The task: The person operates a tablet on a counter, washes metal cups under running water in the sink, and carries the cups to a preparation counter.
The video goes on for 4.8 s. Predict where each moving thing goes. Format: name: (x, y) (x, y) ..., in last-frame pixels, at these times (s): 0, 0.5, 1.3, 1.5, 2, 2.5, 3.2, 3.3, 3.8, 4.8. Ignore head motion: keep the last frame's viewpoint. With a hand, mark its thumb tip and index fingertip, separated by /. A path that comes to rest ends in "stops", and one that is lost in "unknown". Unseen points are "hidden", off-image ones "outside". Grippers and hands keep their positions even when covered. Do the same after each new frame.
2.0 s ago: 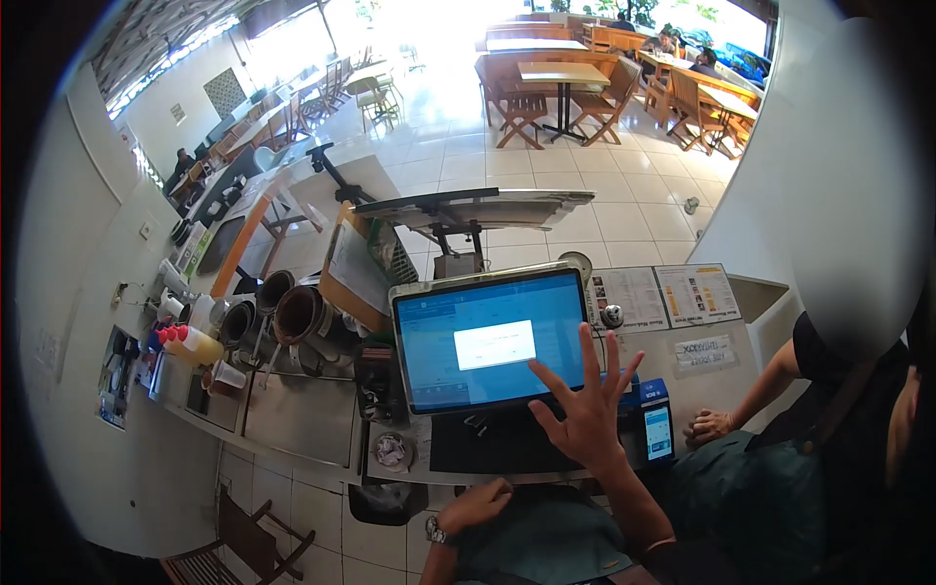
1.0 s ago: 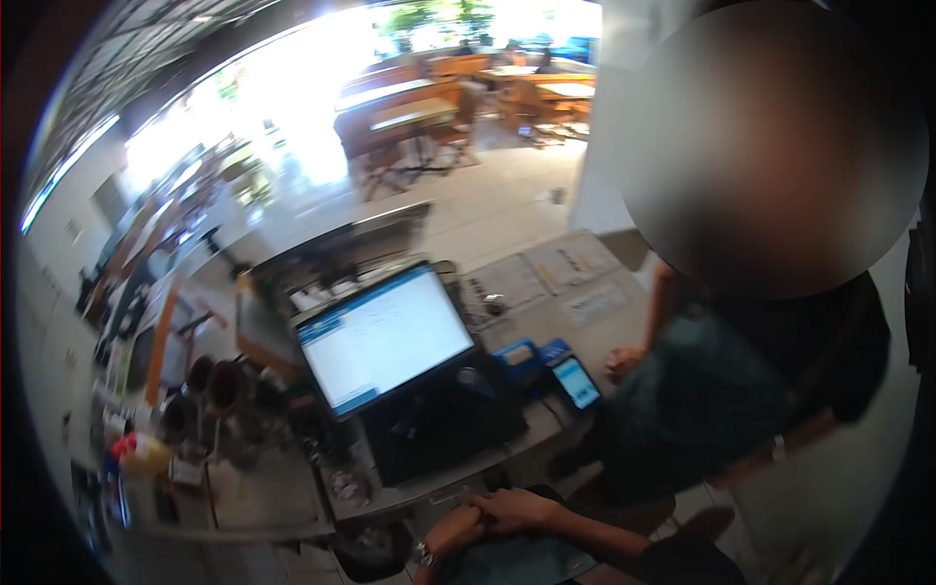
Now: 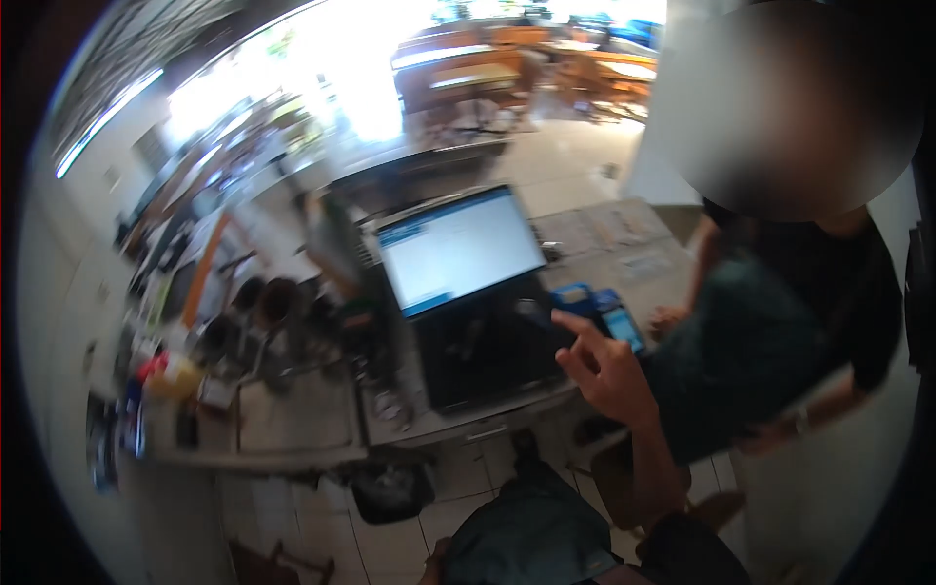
left hand: (459, 534)/(458, 534) (466, 511)/(467, 508) (462, 490)/(463, 489) (462, 481)/(462, 480) (466, 464)/(465, 469) (484, 460)/(480, 445) (417, 477)/(422, 477) (430, 511)/(435, 513) (462, 530)/(467, 533) (480, 571)/(484, 570)
right hand: (560, 360)/(563, 320) (411, 256)/(415, 233) (539, 272)/(483, 264) (559, 251)/(474, 255) (672, 280)/(600, 220) (582, 253)/(509, 250) (503, 311)/(505, 267) (501, 312)/(502, 268) (494, 320)/(496, 274) (488, 365)/(483, 329)

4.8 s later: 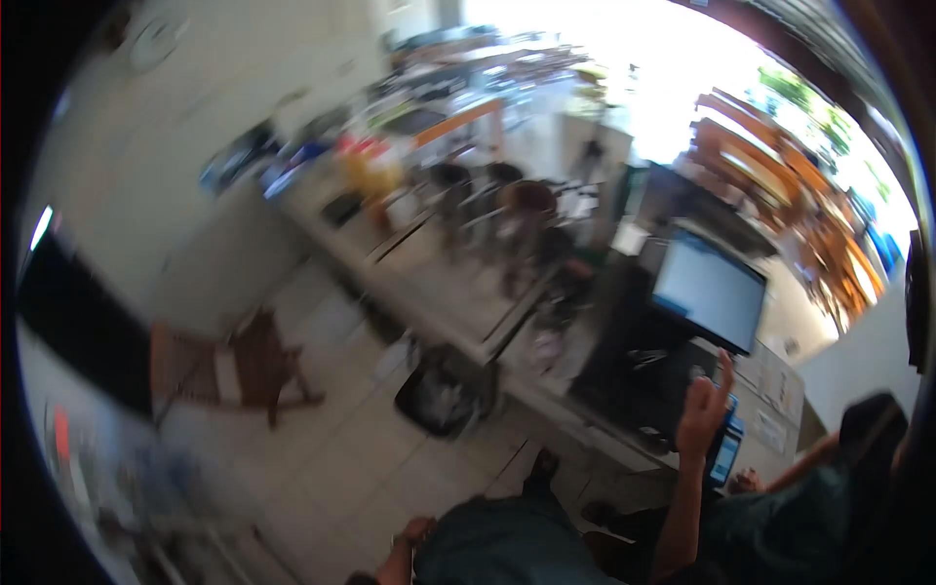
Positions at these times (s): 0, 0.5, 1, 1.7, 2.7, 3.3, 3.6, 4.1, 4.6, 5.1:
left hand: (437, 522)/(437, 524) (406, 563)/(421, 569) (352, 576)/(364, 582) (240, 496)/(248, 493) (148, 576)/(157, 576) outside outside outside (143, 584)/(144, 581) (148, 579)/(150, 576)
right hand: (695, 379)/(713, 352) (398, 544)/(392, 515) (406, 496)/(411, 495) (166, 454)/(169, 453) (124, 541)/(128, 545) (137, 522)/(141, 525) (132, 538)/(137, 541) unknown

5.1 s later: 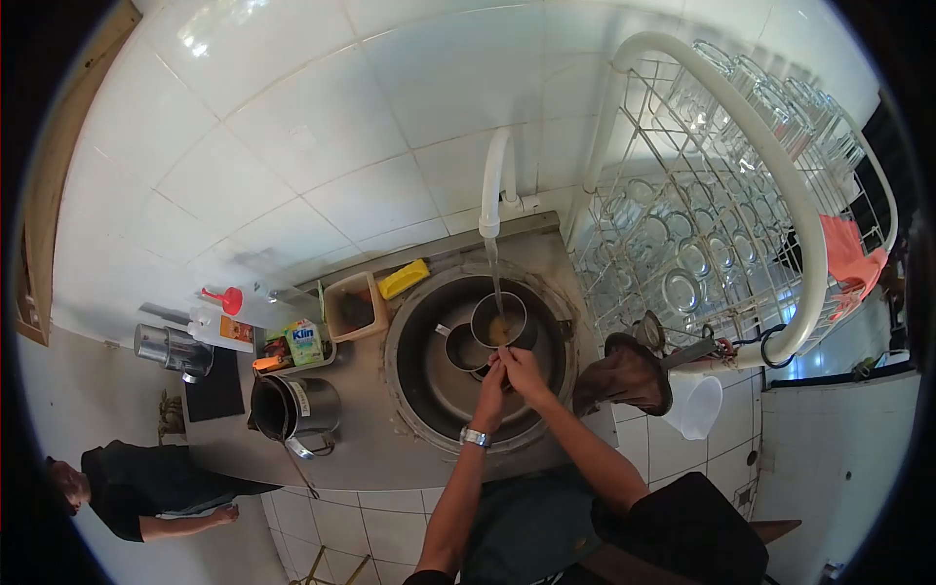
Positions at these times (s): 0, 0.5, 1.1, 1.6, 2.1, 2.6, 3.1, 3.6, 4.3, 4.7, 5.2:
stainless steel cup with handle: (500, 322) (502, 322) (509, 298) (545, 248) (543, 259) (513, 294) (492, 310) (531, 282) (572, 220) (554, 253) (570, 273)
stainless steel cup with handle: (465, 348) (465, 348) (501, 345) (500, 309) (507, 317) (455, 283) (430, 268) (460, 337) (507, 313) stops
left hand: (499, 361)/(509, 355) (443, 359)/(445, 327) (486, 360)/(490, 357) (499, 330)/(479, 322) (508, 332)/(487, 323) (474, 331)/(443, 275) (432, 335)/(435, 280) (462, 360)/(443, 334) (502, 324)/(488, 306) (499, 325)/(490, 321) (494, 345)/(492, 350)
right hand: (501, 346)/(495, 356) (516, 348)/(517, 365) (535, 320)/(546, 326) (550, 296)/(562, 295) (541, 313)/(556, 312) (525, 320)/(536, 326) (499, 328)/(501, 332) (553, 302)/(565, 310) (571, 283)/(586, 289) (551, 306)/(565, 310) (555, 301)/(574, 304)

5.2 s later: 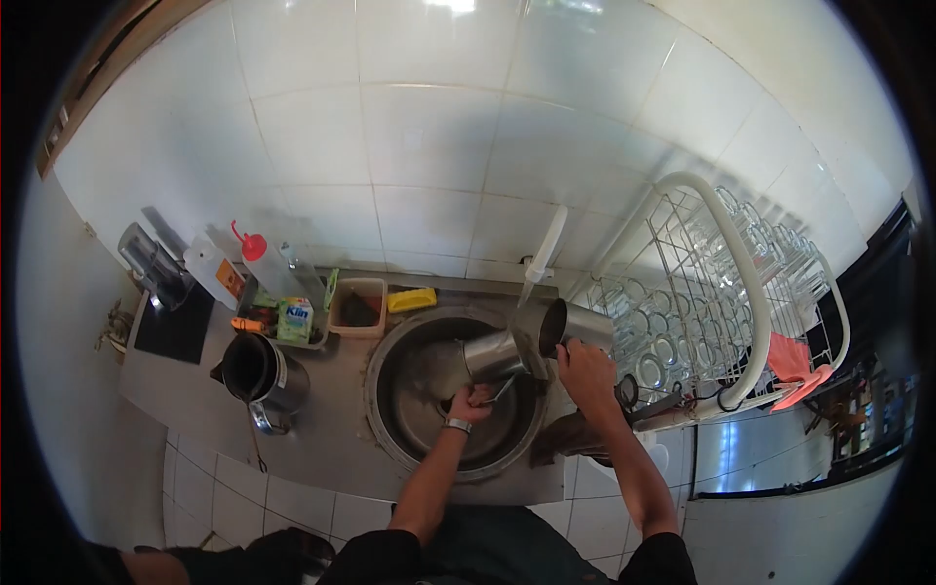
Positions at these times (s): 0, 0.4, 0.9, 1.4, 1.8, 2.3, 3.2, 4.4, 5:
stainless steel cup with handle: (576, 331) (550, 352) (534, 403) (549, 438) (547, 445) (512, 381) (463, 374) (501, 409) (500, 423)
stainless steel cup with handle: (494, 358) (457, 357) (461, 349) (476, 352) (487, 356) (443, 385) (426, 404) (449, 392) (446, 398)
left hand: (476, 383)/(474, 387) (467, 360)/(465, 354) (470, 357)/(478, 353) (479, 370)/(474, 349) (486, 373)/(492, 350) (446, 390)/(444, 390) (400, 400)/(396, 411) (451, 380)/(439, 373) (484, 377)/(485, 367)
right hand: (560, 349)/(572, 356) (561, 357)/(571, 365) (550, 398)/(551, 415) (557, 423)/(559, 440) (559, 430)/(559, 444) (504, 342)/(508, 358) (494, 358)/(495, 364) (499, 410)/(512, 409) (509, 397)/(516, 413)

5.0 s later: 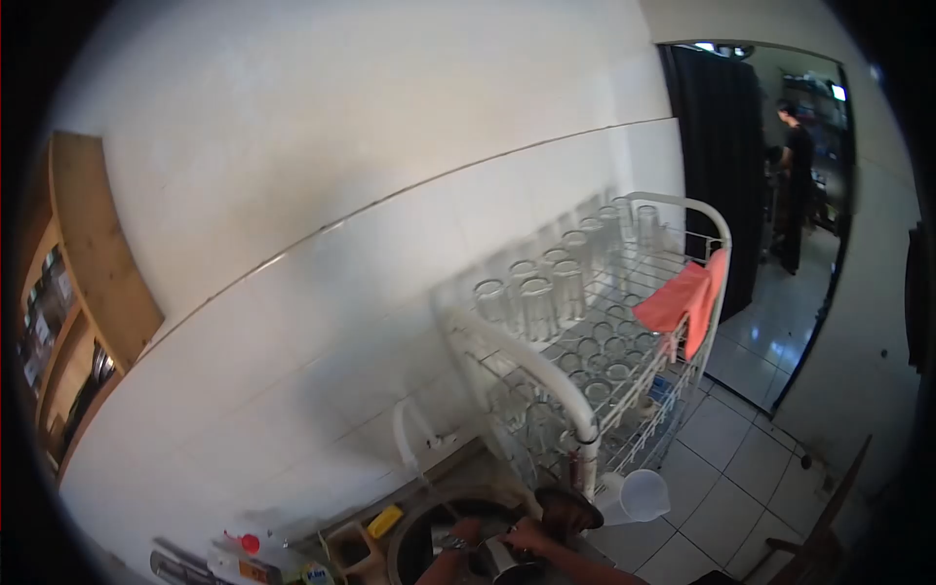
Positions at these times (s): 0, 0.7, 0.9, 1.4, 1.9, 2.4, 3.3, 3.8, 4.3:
stainless steel cup with handle: (506, 557) (479, 535) (468, 524) (461, 522) (464, 536) (483, 569) (488, 570) outside outside
stainless steel cup with handle: (454, 568) (456, 575) (446, 564) (450, 569) (456, 567) outside (435, 570) (435, 560) (443, 559)
left hand: (479, 534)/(475, 527) (452, 564)/(432, 558) (450, 572)/(423, 571) (457, 580)/(432, 579) (462, 579)/outside (460, 570)/(452, 570) (472, 548)/(469, 547) (486, 543)/(485, 542) (502, 541)/(500, 541)
right hand: (495, 537)/(513, 542) (487, 537)/(493, 531) (484, 543)/(493, 536) (482, 532)/(487, 523) (484, 557)/(479, 554) (481, 564)/(489, 557) (464, 426)/(459, 430) (456, 421)/(458, 429) (446, 443)/(447, 435)

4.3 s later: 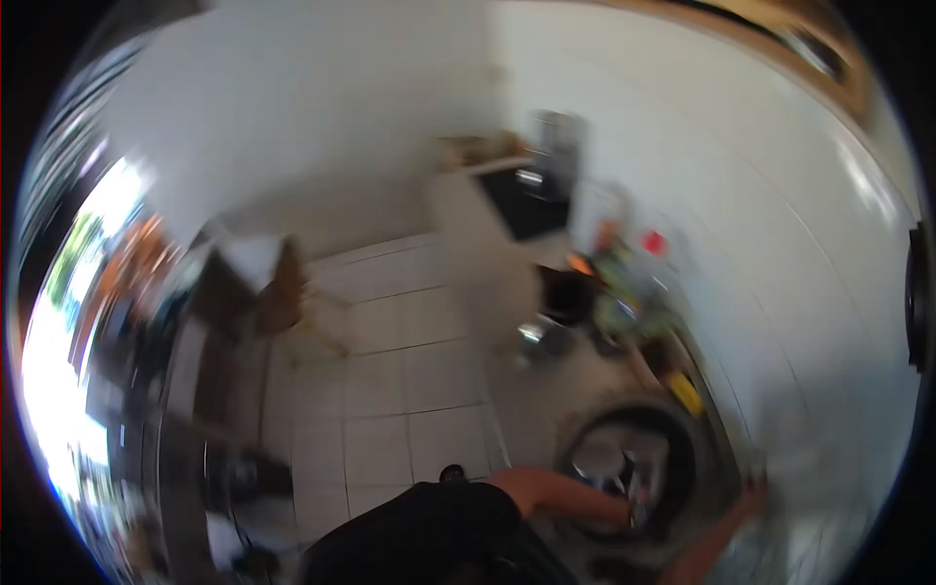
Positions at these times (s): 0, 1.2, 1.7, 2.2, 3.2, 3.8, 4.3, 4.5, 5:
stainless steel cup with handle: (598, 465) (656, 450) (651, 455) (647, 459) (663, 430) (653, 493) outside outside (188, 566)
stainless steel cup with handle: (643, 459) (702, 454) (741, 470) (686, 504) (699, 473) (715, 521) outside outside outside
left hand: (646, 524)/(646, 520) (649, 489)/(657, 485) (675, 494)/(679, 493) (639, 494)/(646, 495) (650, 467)/(658, 469) (655, 524)/(668, 521) unknown
right hand: (753, 467)/(759, 466) outside/(677, 576) outside (564, 506)/(578, 502) (372, 479)/(373, 477) (353, 452)/(356, 450) unknown

